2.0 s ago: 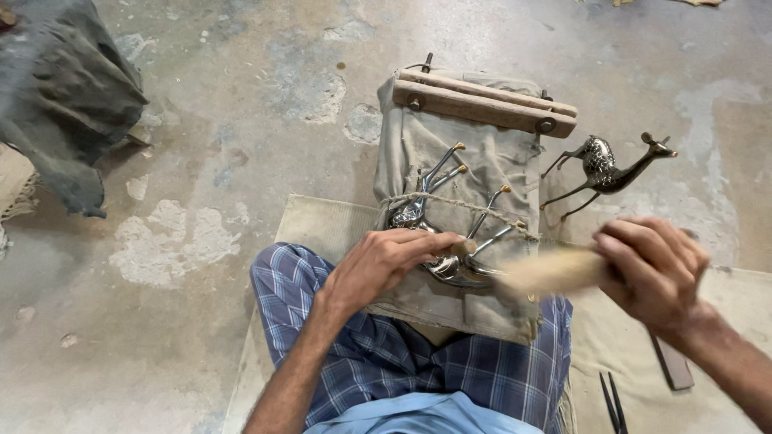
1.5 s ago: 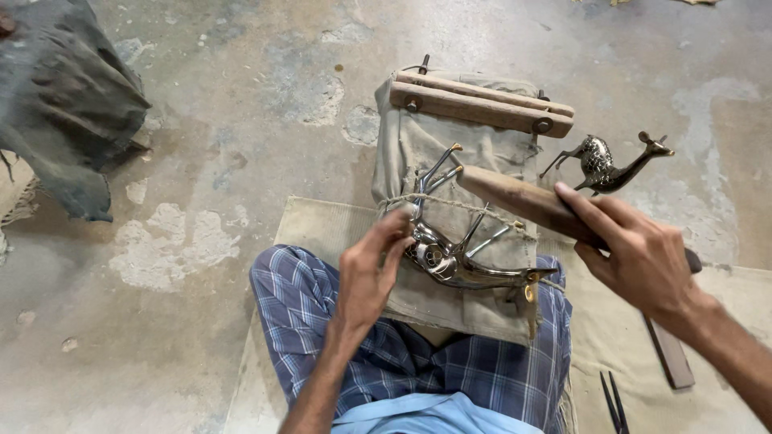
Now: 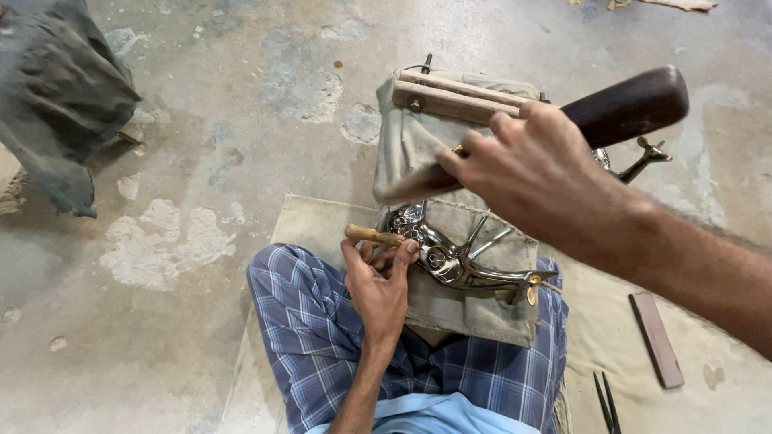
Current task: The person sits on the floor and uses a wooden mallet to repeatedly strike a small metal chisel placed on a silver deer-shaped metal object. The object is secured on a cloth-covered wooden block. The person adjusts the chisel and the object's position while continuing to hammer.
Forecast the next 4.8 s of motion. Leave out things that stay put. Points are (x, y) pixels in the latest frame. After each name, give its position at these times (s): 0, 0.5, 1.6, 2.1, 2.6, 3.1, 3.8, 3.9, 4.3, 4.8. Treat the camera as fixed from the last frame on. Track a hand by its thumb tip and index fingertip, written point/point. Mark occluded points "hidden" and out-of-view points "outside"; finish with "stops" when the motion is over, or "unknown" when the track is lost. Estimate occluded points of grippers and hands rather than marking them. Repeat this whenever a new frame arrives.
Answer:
long wooden mallet stick: (531, 141) (472, 136) (532, 138) (548, 170) (604, 217) (610, 285) (564, 197) (535, 178) (552, 158) (504, 166)
small chisel with wooden handle: (381, 237) (382, 238) (396, 227) (431, 224) (455, 231) (485, 256) (404, 231) (403, 230) (395, 239) (391, 240)
left hand: (409, 242)/(381, 236) (408, 242)/(378, 233) (417, 243)/(390, 217) (435, 247)/(425, 206) (443, 255)/(454, 215) (437, 258)/(485, 246) (423, 249)/(400, 219) (426, 248)/(402, 221) (419, 246)/(392, 232) (417, 244)/(389, 237)
right hand: (502, 169)/(464, 140) (434, 177)/(373, 148) (494, 155)/(443, 136) (555, 186)/(521, 144) (590, 231)/(611, 183) (582, 273)/(595, 244) (559, 213)/(531, 172) (546, 211)/(520, 145) (495, 187)/(433, 163) (489, 168)/(426, 149)

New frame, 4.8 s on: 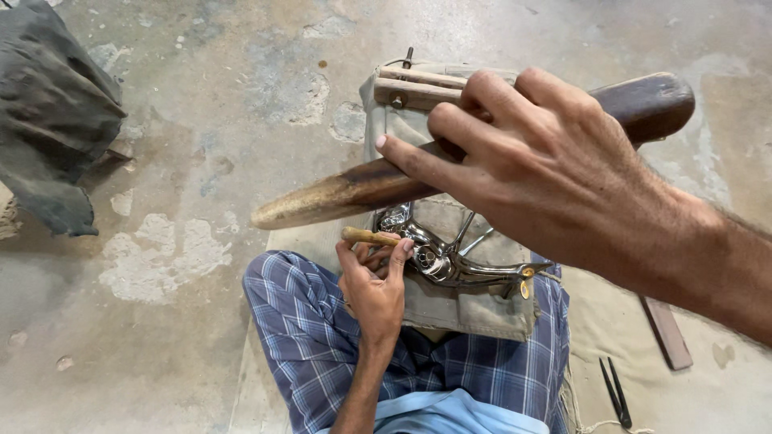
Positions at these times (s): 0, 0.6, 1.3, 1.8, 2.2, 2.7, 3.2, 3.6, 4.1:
long wooden mallet stick: (476, 159) (474, 146) (557, 172) (571, 199) (572, 213) (566, 252) (577, 219) (541, 172) (571, 175)
small chisel with wooden handle: (378, 239) (384, 226) (419, 217) (435, 219) (440, 226) (462, 239) (414, 223) (401, 232) (392, 237)
left hand: (405, 242)/(376, 235) (412, 238)/(384, 222) (428, 241)/(415, 199) (436, 247)/(434, 202) (436, 252)/(439, 207) (435, 261)/(469, 236) (427, 248)/(410, 205) (421, 250)/(399, 222) (415, 248)/(389, 230)
right hand: (462, 162)/(395, 147) (465, 158)/(415, 120) (565, 201)/(549, 141) (570, 218)/(560, 167) (577, 244)/(576, 188) (562, 258)/(568, 223) (571, 234)/(554, 196) (548, 193)/(509, 148) (520, 190)/(470, 159)

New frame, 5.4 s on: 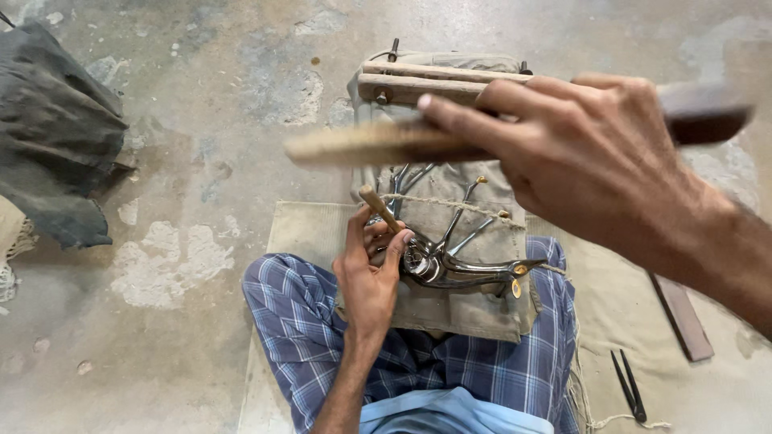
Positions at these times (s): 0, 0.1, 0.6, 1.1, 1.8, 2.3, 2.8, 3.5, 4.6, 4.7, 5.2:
long wooden mallet stick: (519, 133) (524, 141) (572, 178) (564, 209) (559, 241) (569, 182) (540, 154) (591, 202) (621, 213) (572, 244) (508, 303)
small chisel with wooden handle: (384, 212) (390, 210) (424, 202) (454, 212) (466, 232) (414, 210) (406, 207) (422, 202) (473, 214) (464, 212) (359, 186)
left hand: (404, 234)/(379, 206) (411, 233)/(387, 200) (428, 230)/(417, 185) (437, 239)/(454, 191) (435, 244)/(478, 229) (424, 235)/(408, 196) (418, 234)/(401, 197) (433, 231)/(417, 192) (448, 241)/(475, 196) (439, 241)/(462, 198) (377, 219)/(356, 181)
right hand: (495, 127)/(441, 102) (522, 146)/(466, 118) (569, 198)/(529, 148) (566, 236)/(561, 190) (553, 245)/(559, 215) (574, 207)/(571, 154) (561, 184)/(535, 116) (581, 212)/(544, 175) (587, 244)/(611, 213) (570, 268)/(576, 226) (523, 328)/(499, 279)

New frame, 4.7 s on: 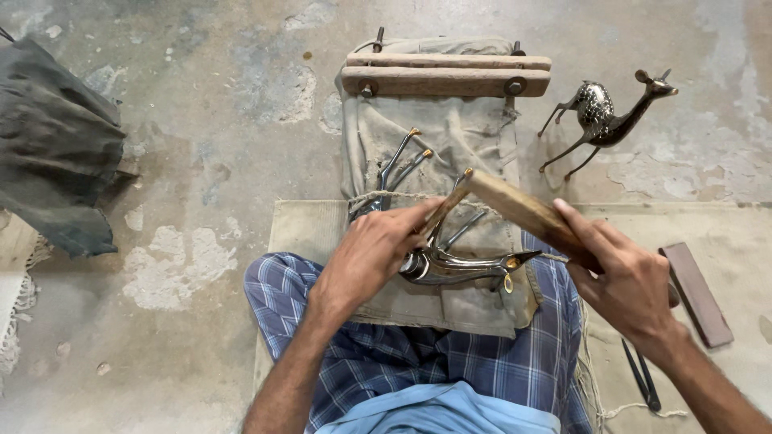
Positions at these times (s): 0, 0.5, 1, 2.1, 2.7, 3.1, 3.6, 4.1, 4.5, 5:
long wooden mallet stick: (567, 235) (497, 301) (652, 246) (608, 264) (592, 214) (591, 202) (539, 131) (536, 133) (594, 169) (544, 102)
small chisel with wooden handle: (443, 211) (332, 192) (411, 194) (467, 242) (441, 212) (425, 212) (398, 205) (401, 205) (403, 195) (399, 192)
silver metal deer figurine: (420, 264) (406, 256) (439, 263) stops
left hand: (419, 242)/(439, 196) (352, 225)/(329, 187) (415, 231)/(409, 177) (430, 257)/(466, 236) (427, 243)/(441, 201) (424, 241)/(426, 199) (419, 232)/(397, 198) (419, 235)/(404, 198) (419, 226)/(404, 189) (419, 222)/(401, 186)
right hand: (567, 260)/(569, 215) (514, 326)/(486, 278) (604, 275)/(623, 242) (580, 274)/(616, 230) (598, 243)/(599, 178) (601, 234)/(569, 175) (568, 180)/(537, 93) (569, 173)/(517, 91) (609, 201)/(573, 142) (550, 150)/(534, 64)

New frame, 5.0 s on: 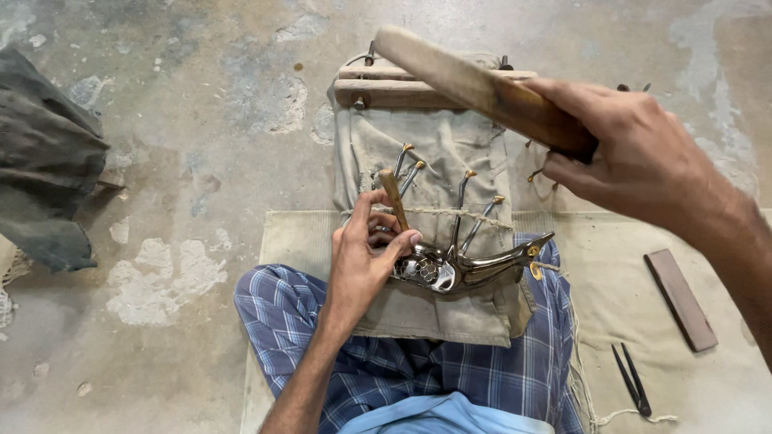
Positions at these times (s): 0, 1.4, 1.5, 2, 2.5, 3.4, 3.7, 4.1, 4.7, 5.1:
long wooden mallet stick: (537, 117) (594, 214) (581, 242) (583, 237) (580, 232) (570, 170) (560, 148) (549, 118) (559, 137) (533, 127)
small chisel with wooden handle: (396, 204) (449, 220) (448, 220) (458, 234) (452, 221) (391, 208) (388, 204) (387, 205) (393, 206) (395, 208)
left hand: (415, 233)/(397, 197) (429, 252)/(447, 211) (433, 250)/(450, 210) (428, 255)/(461, 224) (427, 251)/(453, 216) (408, 235)/(393, 200) (406, 233)/(385, 192) (404, 232)/(385, 199) (408, 234)/(388, 195) (410, 238)/(394, 199)
right hand: (543, 163)/(527, 81) (585, 254)/(604, 187) (581, 272)/(578, 216) (590, 273)/(594, 214) (585, 258)/(588, 206) (572, 198)/(528, 147) (555, 168)/(514, 124) (547, 131)/(494, 106) (548, 161)/(496, 125) (556, 169)/(515, 112)

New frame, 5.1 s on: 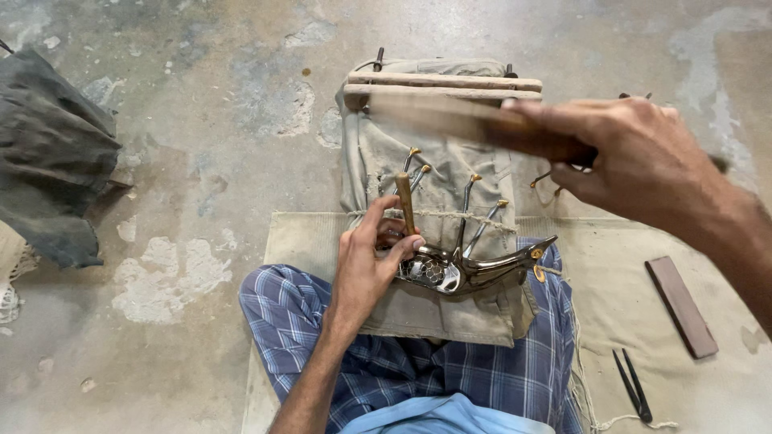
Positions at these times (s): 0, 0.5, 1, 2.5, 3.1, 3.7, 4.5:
long wooden mallet stick: (543, 133) (571, 176) (585, 224) (588, 195) (556, 134) (579, 186) (580, 247)
small chisel with wooden handle: (407, 209) (431, 206) (461, 221) (421, 203) (418, 202) (440, 203) (476, 229)
left hand: (420, 239)/(405, 200) (436, 239)/(428, 197) (443, 251)/(463, 212) (436, 235)/(420, 193) (433, 234)/(416, 192) (442, 237)/(439, 194) (448, 252)/(480, 220)
right hand: (565, 174)/(526, 118) (576, 223)/(580, 165) (587, 262)/(591, 198) (579, 225)/(552, 168) (569, 169)/(527, 106) (582, 214)/(566, 155) (581, 289)/(591, 233)

